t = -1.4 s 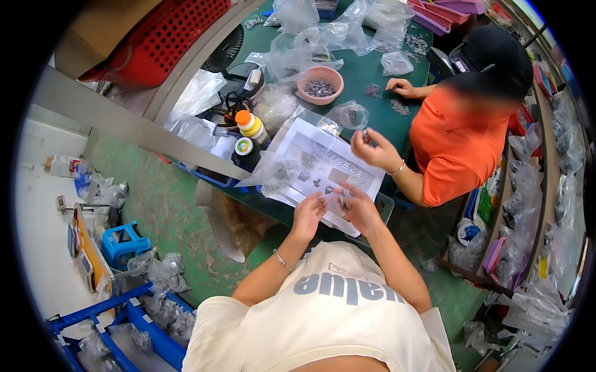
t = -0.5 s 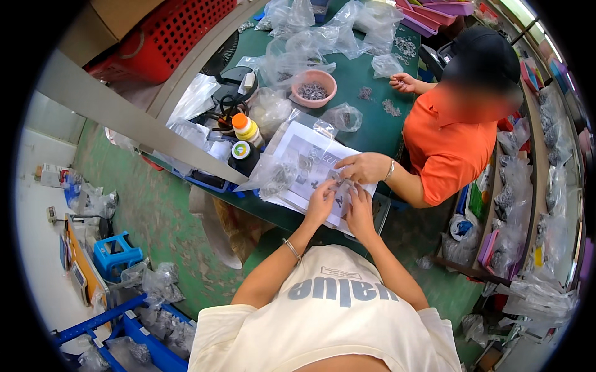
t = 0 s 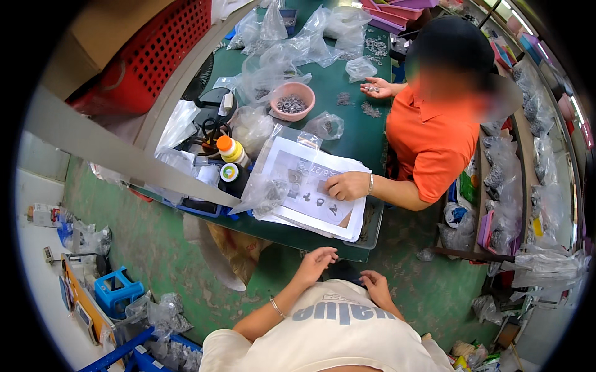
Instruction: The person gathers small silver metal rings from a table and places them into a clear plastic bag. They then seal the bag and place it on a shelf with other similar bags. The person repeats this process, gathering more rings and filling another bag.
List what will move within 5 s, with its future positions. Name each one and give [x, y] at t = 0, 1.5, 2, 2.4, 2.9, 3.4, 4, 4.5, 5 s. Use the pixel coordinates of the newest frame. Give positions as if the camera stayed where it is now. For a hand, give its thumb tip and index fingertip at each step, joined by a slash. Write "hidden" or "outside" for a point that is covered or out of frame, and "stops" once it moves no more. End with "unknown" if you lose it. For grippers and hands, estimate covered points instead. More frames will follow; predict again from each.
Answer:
left hand: [330, 257]/[336, 251] [480, 343]/[474, 349] [504, 321]/[502, 323] [515, 295]/[514, 295] [527, 280]/[525, 281] [529, 272]/[528, 272] [534, 271]/[533, 272] [537, 260]/[536, 260] [536, 247]/[537, 246]
right hand: [364, 277]/[361, 273] [481, 340]/[479, 336] [438, 350]/[438, 350] [501, 316]/[500, 315] [513, 305]/[513, 304] [523, 299]/[523, 301] [529, 300]/[529, 299] [526, 303]/[525, 303] [532, 289]/[532, 290]

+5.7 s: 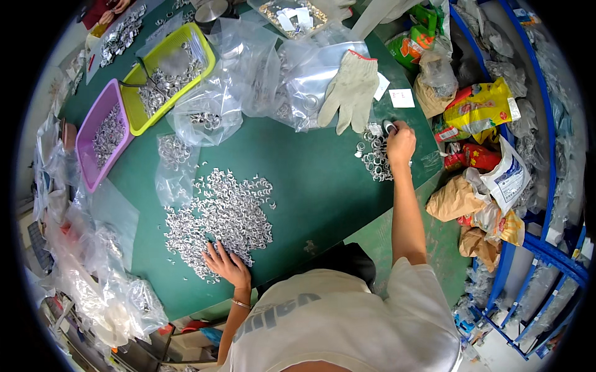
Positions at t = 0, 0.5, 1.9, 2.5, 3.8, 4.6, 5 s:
stack of oval metal pieces: [389, 128] [445, 213] [501, 291] [498, 298] [506, 299] [472, 338] [454, 356]
left hand: [230, 253]/[218, 242] [333, 227]/[330, 206] [480, 284]/[487, 274] [479, 293]/[490, 286] [494, 294]/[495, 294] [466, 332]/[467, 334] [449, 351]/[449, 353]
right hand: [389, 127]/[396, 122] [424, 207]/[417, 204] [481, 287]/[489, 279] [480, 294]/[486, 289] [493, 299]/[495, 299] [465, 334]/[464, 332] [444, 351]/[443, 351]

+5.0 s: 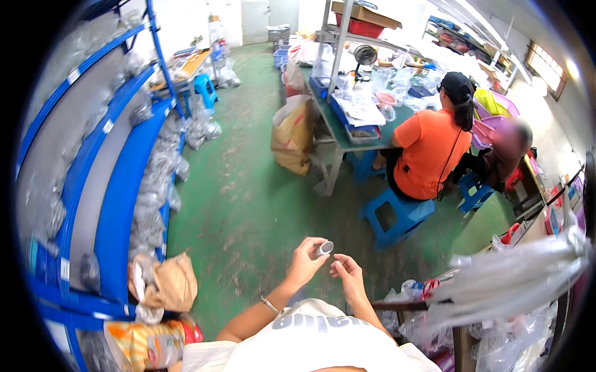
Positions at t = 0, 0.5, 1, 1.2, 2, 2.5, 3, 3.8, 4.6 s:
stack of oval metal pieces: [325, 248] [352, 139] [359, 116] [360, 117] hidden hidden hidden hidden hidden
left hand: [326, 254]/[324, 240] [355, 143]/[353, 137] [360, 118]/[359, 114] [360, 119]/[361, 114] [359, 118]/[361, 110] [347, 141]/[350, 141] [314, 228]/[315, 229] [344, 314]/[343, 312] outside
right hand: [336, 262]/[334, 257] [382, 235]/[380, 236] [385, 203]/[384, 203] [372, 223]/[370, 224] [314, 238]/[317, 240] [301, 234]/[303, 238] [265, 266]/[266, 269] [293, 352]/[292, 352] outside

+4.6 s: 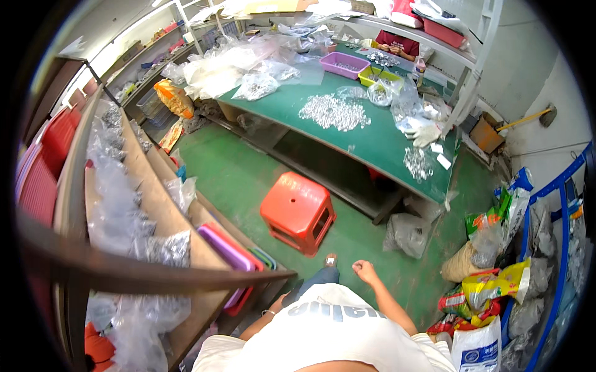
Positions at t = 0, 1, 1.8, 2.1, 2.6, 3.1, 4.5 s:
small clear bag filled with silver rings: hidden hidden hidden [111, 206] [111, 206] [111, 206] [173, 99]
left hand: [293, 297]/[294, 296] [297, 148]/[292, 146] [304, 116]/[295, 109] [308, 115]/[298, 110] [302, 114]/[298, 106] [144, 158]/[132, 158] [167, 93]/[167, 96]
right hand: [352, 266]/[353, 266] [365, 143]/[371, 135] [357, 124]/[365, 120] [363, 125]/[368, 122] [328, 115]/[336, 107] [277, 117]/[278, 110] [252, 104]/[251, 110]

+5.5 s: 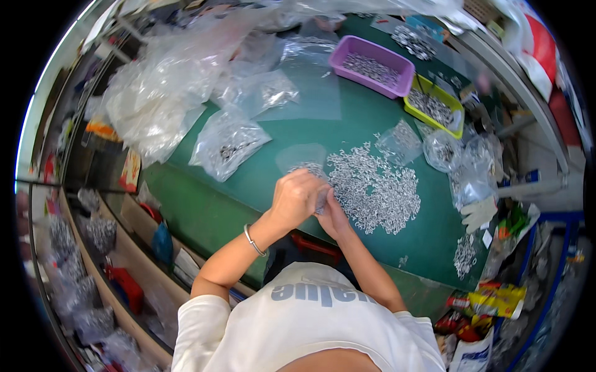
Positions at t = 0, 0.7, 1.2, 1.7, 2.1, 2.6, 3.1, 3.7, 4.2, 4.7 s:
small clear bag filled with silver rings: [305, 170] [449, 202] [447, 205] [441, 205] stops
large translucent plastic bag: [196, 54] [196, 54] [196, 54] [196, 54] [196, 54] [196, 54] [205, 48] [210, 39] [188, 33] [190, 38]
left hand: [322, 189]/[325, 187] [459, 227]/[460, 223] [443, 216]/[455, 205] [370, 210]/[374, 189] [301, 195]/[295, 181] [240, 166]/[229, 157] [205, 82]/[199, 76] [188, 61]/[186, 59] [145, 42]/[142, 39] [172, 46]/[173, 46]
right hand: [328, 194]/[318, 186] [426, 216]/[443, 214] [430, 209]/[451, 209] [433, 204]/[459, 204] [435, 195]/[457, 198] [431, 203]/[458, 210] [394, 236]/[413, 238] [386, 241]/[400, 239] [382, 239]/[396, 235] [382, 242]/[395, 236]

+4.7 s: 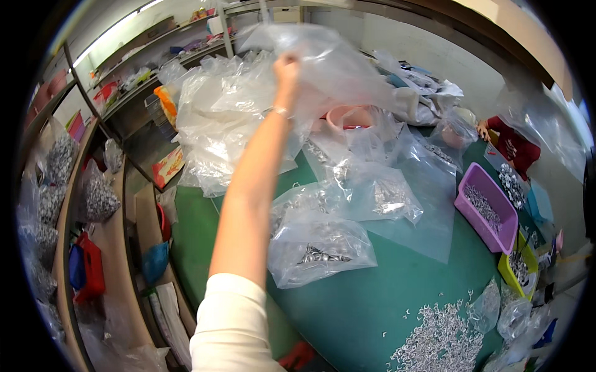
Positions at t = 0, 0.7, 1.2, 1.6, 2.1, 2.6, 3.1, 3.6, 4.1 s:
large translucent plastic bag: [321, 70] [301, 92] [319, 77] [313, 94] [308, 102] stops
empty clear plastic bag: hidden hidden hidden hidden [263, 154] [218, 103] [353, 308] [352, 327] [372, 326]
left hand: [304, 62]/[306, 62] [261, 112]/[248, 118] [285, 54]/[287, 42] [243, 84]/[251, 97] [269, 138]/[270, 138] [251, 83]/[260, 83] outside outside/[337, 370] [327, 369]/[346, 366]
right hand: outside outside outside outside outside outside [394, 359]/[417, 341] [388, 370]/[390, 363] [425, 359]/[428, 350]

